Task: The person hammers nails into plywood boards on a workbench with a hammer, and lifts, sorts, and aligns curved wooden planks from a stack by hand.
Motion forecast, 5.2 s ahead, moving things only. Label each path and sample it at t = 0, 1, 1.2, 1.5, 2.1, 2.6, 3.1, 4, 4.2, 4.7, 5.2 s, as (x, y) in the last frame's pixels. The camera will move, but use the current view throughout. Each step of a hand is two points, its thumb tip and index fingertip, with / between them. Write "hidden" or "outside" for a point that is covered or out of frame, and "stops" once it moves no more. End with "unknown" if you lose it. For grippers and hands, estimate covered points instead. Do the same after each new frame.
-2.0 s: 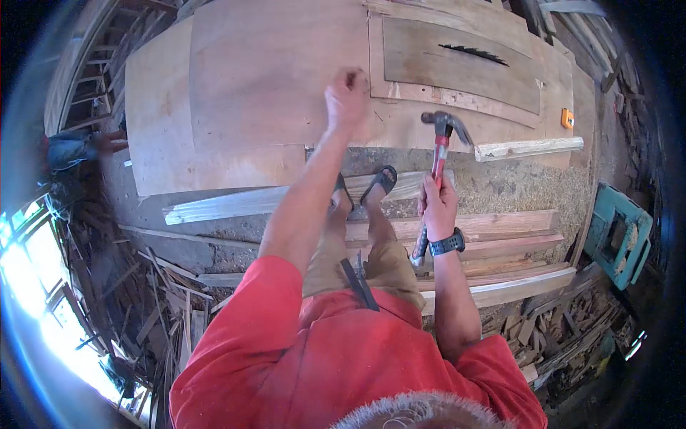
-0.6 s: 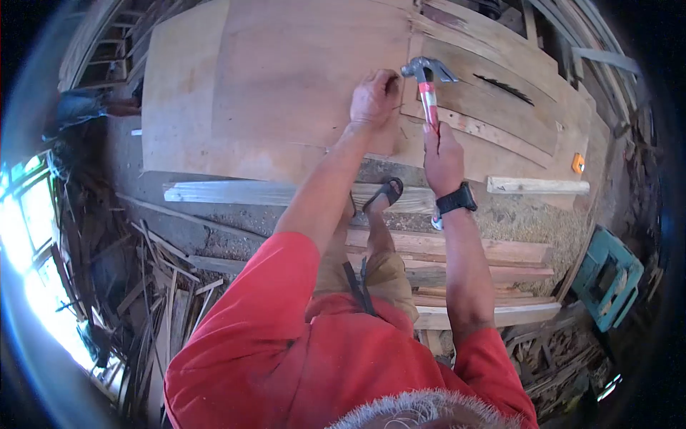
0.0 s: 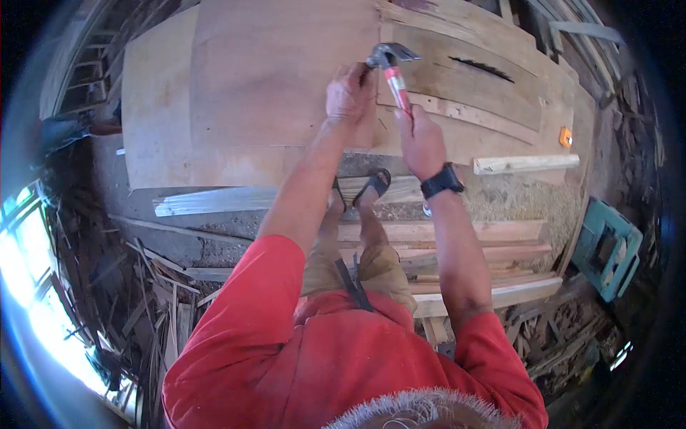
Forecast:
claw hammer with red handle: (400, 94) (398, 97) (415, 89) (410, 92) (395, 89) (405, 99) (407, 99) (415, 108) (437, 142) (438, 155) (434, 152)
left hand: (372, 75)/(368, 71) (355, 73)/(349, 48) (356, 72)/(349, 46) (357, 73)/(349, 46) (359, 71)/(351, 44) (363, 73)/(350, 47) (363, 74)/(352, 48) (370, 71)/(359, 48) (376, 69)/(361, 47) (384, 75)/(383, 53) (390, 113)/(392, 86)
right hand: (402, 113)/(410, 118) (400, 111)/(409, 111) (404, 114)/(411, 116) (401, 112)/(408, 116) (396, 107)/(404, 110) (408, 110)/(414, 113) (402, 114)/(412, 118) (408, 125)/(417, 129) (428, 156)/(430, 163) (434, 175)/(446, 172) (431, 170)/(440, 171)

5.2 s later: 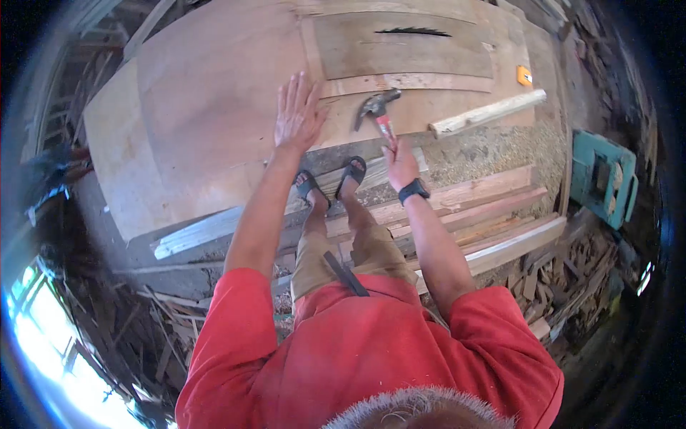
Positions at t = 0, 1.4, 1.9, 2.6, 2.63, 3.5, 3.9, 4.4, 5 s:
claw hammer with red handle: (386, 129) (397, 153) stops
left hand: (327, 105)/(321, 79) (335, 116)/(341, 102) (333, 120)/(339, 103) (346, 94)/(343, 70) (360, 90)/(358, 63) unknown
right hand: (387, 147)/(397, 146) (430, 239)/(437, 233) (389, 277)/(393, 274) (387, 283)/(389, 282) (387, 281)/(390, 280) (388, 277)/(391, 276) (394, 266)/(393, 265) (386, 260)/(392, 254) (387, 265)/(390, 261)

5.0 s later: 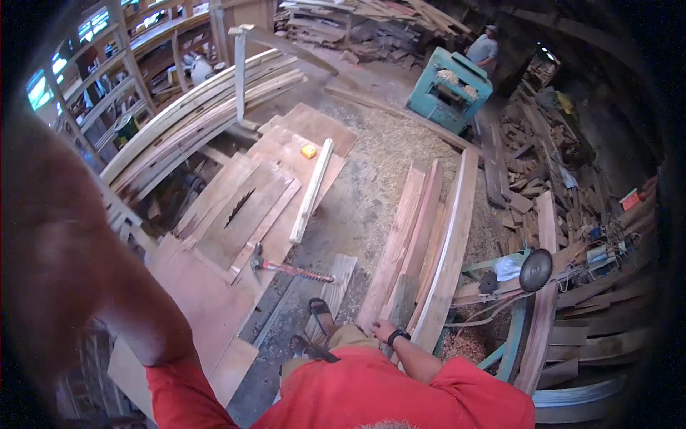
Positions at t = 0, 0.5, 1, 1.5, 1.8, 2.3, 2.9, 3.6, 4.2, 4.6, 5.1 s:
left hand: (120, 326)/(68, 170) (111, 343)/(60, 203) (154, 292)/(135, 147) (177, 199)/(188, 161) (276, 262)/(284, 262) (279, 252)/(281, 252) (307, 224)/(297, 210) (308, 226)/(295, 213) (308, 224)/(298, 210) (312, 218)/(298, 209) (344, 139)/(334, 134)
right hand: (368, 328)/(371, 324) (368, 325)/(370, 321) (372, 298)/(374, 296) (334, 141)/(341, 121) (299, 87)/(308, 64) (360, 272)/(363, 273) (405, 315)/(403, 319) (323, 79)/(329, 64) (414, 301)/(416, 301) (418, 291)/(419, 294) (414, 155)/(414, 155)

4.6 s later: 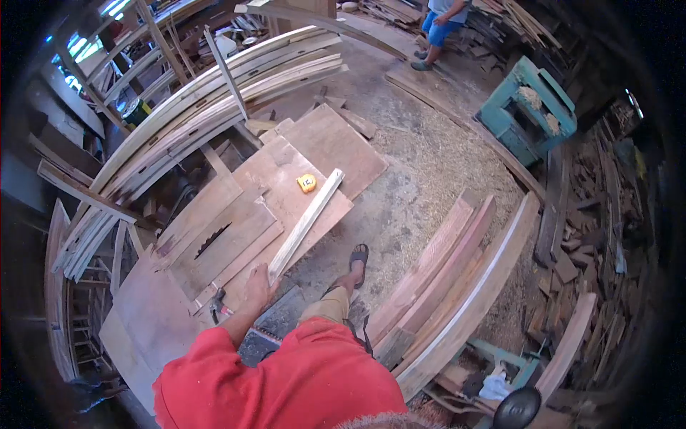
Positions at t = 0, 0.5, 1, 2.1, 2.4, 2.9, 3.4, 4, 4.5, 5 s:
left hand: (278, 282)/(266, 266) (345, 186)/(336, 173) (333, 31)/(316, 28) (365, 185)/(364, 191) (374, 229)/(375, 232) (376, 200)/(377, 203) (363, 190)/(367, 193) (366, 204)/(368, 208) (389, 291)/(392, 290) (370, 239)/(374, 244)
right hand: (389, 373)/(389, 374) (449, 218)/(450, 214) (444, 231)/(446, 227) (319, 22)/(315, 13) (299, 18)/(299, 6) (293, 14)/(293, 3) (414, 140)/(414, 141) (365, 112)/(358, 107) (367, 158)/(351, 147) (371, 156)/(352, 144)

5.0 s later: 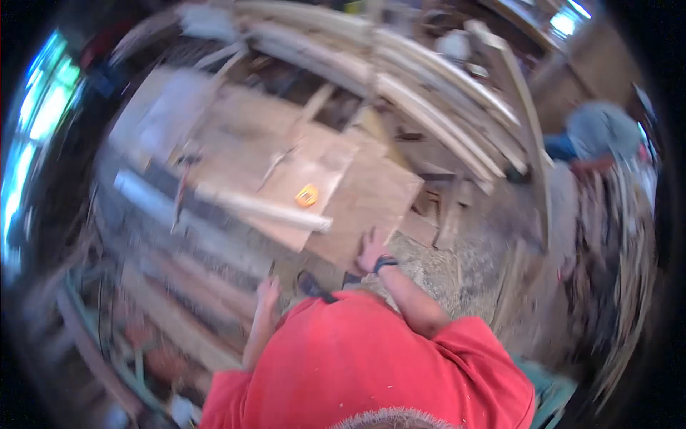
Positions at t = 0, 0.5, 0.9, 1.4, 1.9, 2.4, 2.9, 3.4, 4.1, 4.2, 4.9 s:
left hand: (279, 278)/(279, 282) (274, 304)/(277, 305) (270, 309)/(272, 309) (275, 302)/(276, 303) (275, 297)/(277, 300) (279, 298)/(280, 299) (285, 287)/(287, 289) (300, 276)/(299, 276) (282, 278)/(282, 279) stops
right hand: (361, 256)/(369, 230) (357, 256)/(365, 230) (329, 235)/(334, 210) (325, 232)/(327, 218) (327, 233)/(329, 218) (346, 230)/(358, 210) (610, 227)/(623, 236) (579, 256)/(588, 255) (416, 289)/(429, 283) (416, 283)/(428, 277) (394, 300)/(401, 293)

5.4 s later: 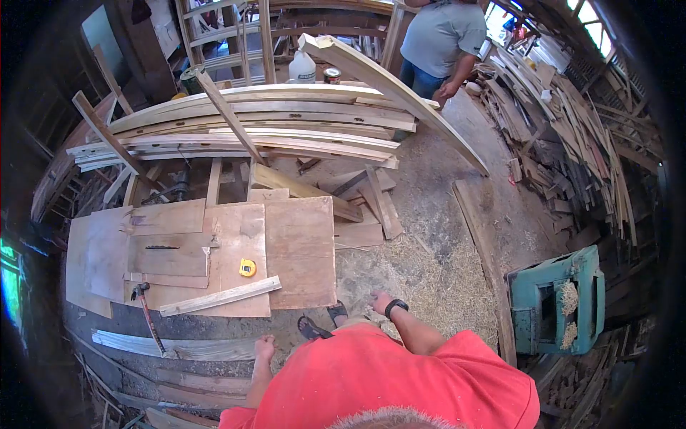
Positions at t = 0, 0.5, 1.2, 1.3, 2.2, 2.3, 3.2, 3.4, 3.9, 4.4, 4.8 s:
left hand: (273, 335)/(274, 336) (275, 340)/(277, 342) (288, 348)/(296, 352) (286, 350)/(295, 354) (349, 309)/(355, 321) (372, 289)/(366, 296) (389, 78)/(372, 85) (394, 78)/(377, 87) (397, 78)/(382, 83) (394, 78)/(375, 85) (383, 82)/(364, 89)
right hand: (369, 301)/(371, 292) (367, 302)/(370, 295) (369, 303)/(369, 294) (368, 303)/(369, 295) (439, 283)/(440, 277) (450, 283)/(451, 279) (468, 247)/(469, 247) (464, 254)/(465, 254) (495, 213)/(494, 215) (480, 200)/(479, 199) (491, 197)/(490, 198)

